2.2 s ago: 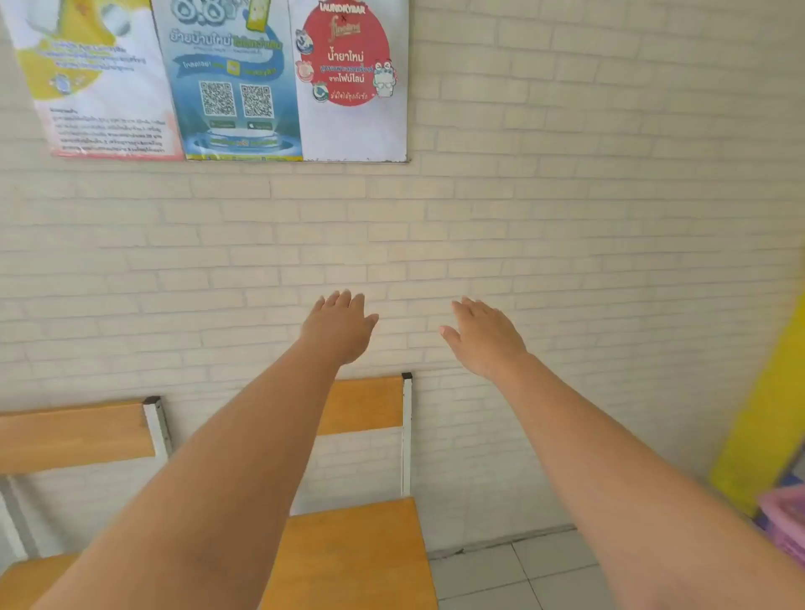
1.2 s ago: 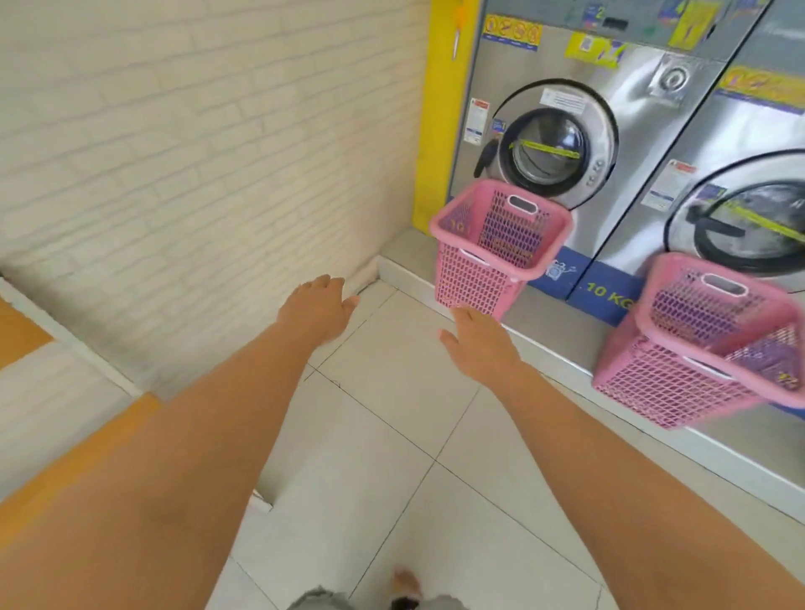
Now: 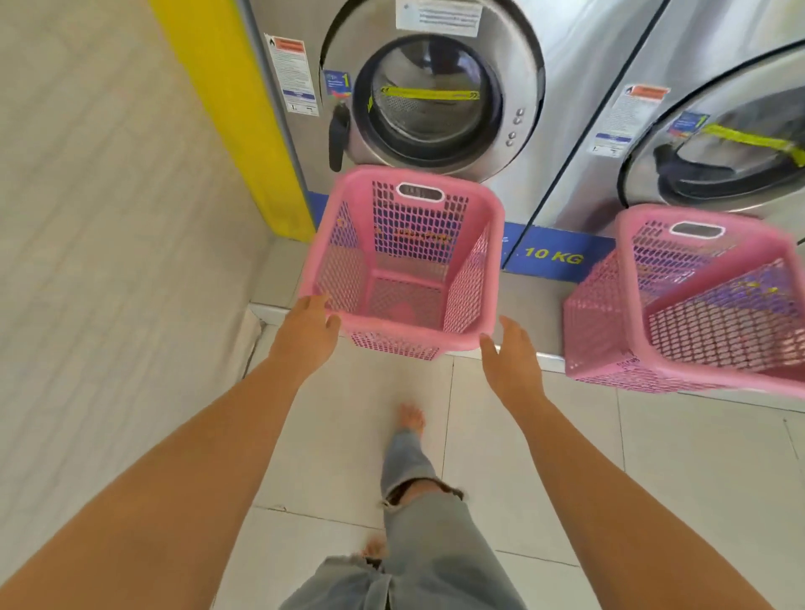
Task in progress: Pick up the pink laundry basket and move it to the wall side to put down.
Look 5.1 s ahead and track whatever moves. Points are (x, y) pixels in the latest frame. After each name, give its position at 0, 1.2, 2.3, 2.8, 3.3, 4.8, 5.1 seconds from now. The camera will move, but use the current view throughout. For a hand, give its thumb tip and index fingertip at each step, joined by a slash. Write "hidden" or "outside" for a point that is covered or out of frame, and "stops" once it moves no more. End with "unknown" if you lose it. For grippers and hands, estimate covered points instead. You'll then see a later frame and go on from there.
pink square laundry basket: (402, 264) (405, 275) (358, 346) (278, 479) (218, 601) (198, 587) (198, 587)
left hand: (334, 315)/(322, 297) (335, 242)/(337, 217) (252, 367)/(240, 332) outside/(90, 599) outside outside outside
right hand: (486, 338)/(501, 321) (481, 272)/(484, 244) (446, 297)/(431, 266) (324, 405)/(291, 378) (215, 531)/(169, 521) (198, 557)/(175, 535) (219, 569)/(205, 535)

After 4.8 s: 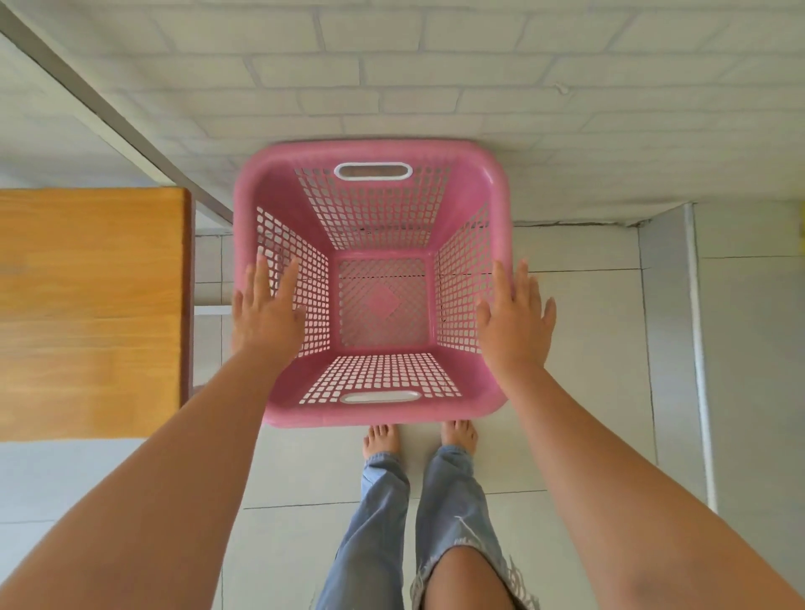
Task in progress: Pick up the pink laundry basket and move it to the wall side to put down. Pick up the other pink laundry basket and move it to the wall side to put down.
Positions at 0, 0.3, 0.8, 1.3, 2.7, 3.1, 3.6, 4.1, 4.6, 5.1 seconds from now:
left hand: (297, 304)/(290, 256) (346, 337)/(327, 287) (566, 460)/(561, 385) outside outside outside outside outside outside unknown
right hand: (486, 301)/(503, 262) (537, 367)/(563, 325) outside outside outside outside outside outside outside unknown

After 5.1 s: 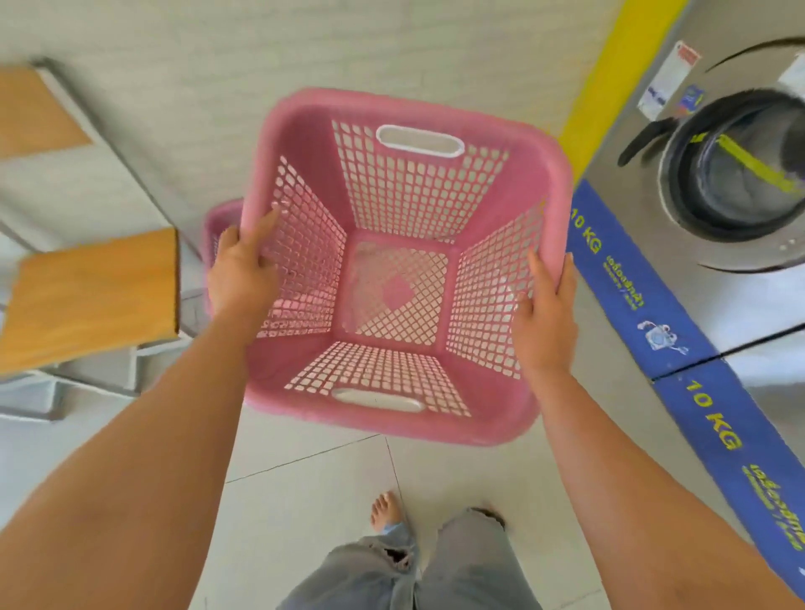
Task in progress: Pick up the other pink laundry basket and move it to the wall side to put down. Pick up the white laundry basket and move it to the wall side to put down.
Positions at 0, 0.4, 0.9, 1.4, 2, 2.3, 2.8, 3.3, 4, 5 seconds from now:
pink square laundry basket: (402, 270) (284, 208) (258, 214) (277, 247) (293, 277) (297, 271) stops
left hand: (258, 263)/(274, 211) (115, 250)/(101, 189) (128, 205)/(124, 166) (173, 227)/(173, 200) (208, 261)/(207, 243) (231, 246)/(219, 239) (234, 226)/(230, 216) (341, 280)/(348, 269) outside/(622, 577) outside
right hand: (527, 300)/(532, 253) (403, 213)/(391, 164) (332, 172)/(318, 143) (330, 196)/(320, 176) (333, 232)/(326, 213) (330, 226)/(337, 209) (348, 234)/(363, 217) (434, 365)/(462, 359) outside outside

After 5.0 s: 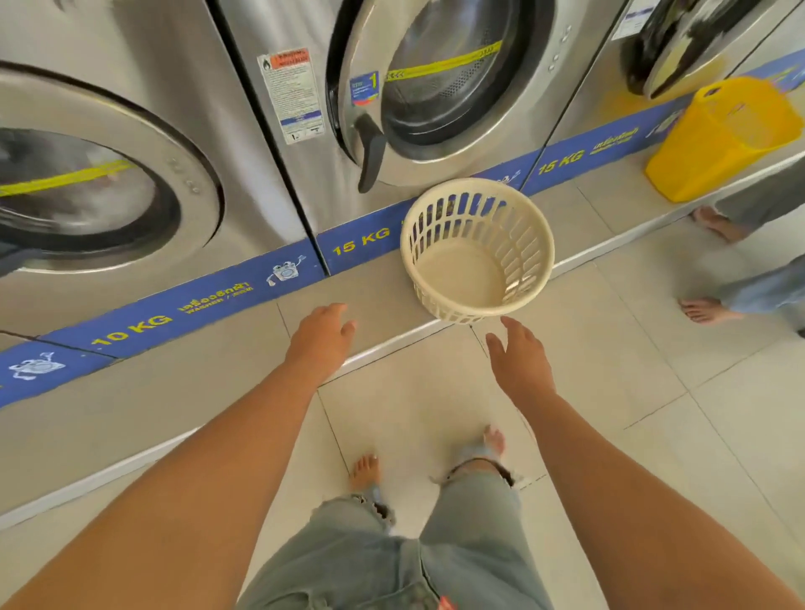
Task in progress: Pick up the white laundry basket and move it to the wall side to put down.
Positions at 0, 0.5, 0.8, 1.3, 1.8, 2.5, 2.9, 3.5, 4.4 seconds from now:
white round laundry basket: (475, 252) (475, 252) (475, 252) (456, 269) (457, 293) (362, 399) (262, 545) outside outside
left hand: (349, 320)/(341, 305) (423, 266)/(405, 264) (436, 259)/(420, 258) (419, 269)/(408, 257) (408, 290)/(403, 274) (285, 506)/(272, 471) outside outside outside
right hand: (493, 334)/(505, 317) (548, 238)/(551, 228) (543, 229)/(545, 215) (530, 232)/(526, 214) (535, 242)/(523, 219) (433, 336)/(404, 313) (303, 461)/(260, 448) outside outside

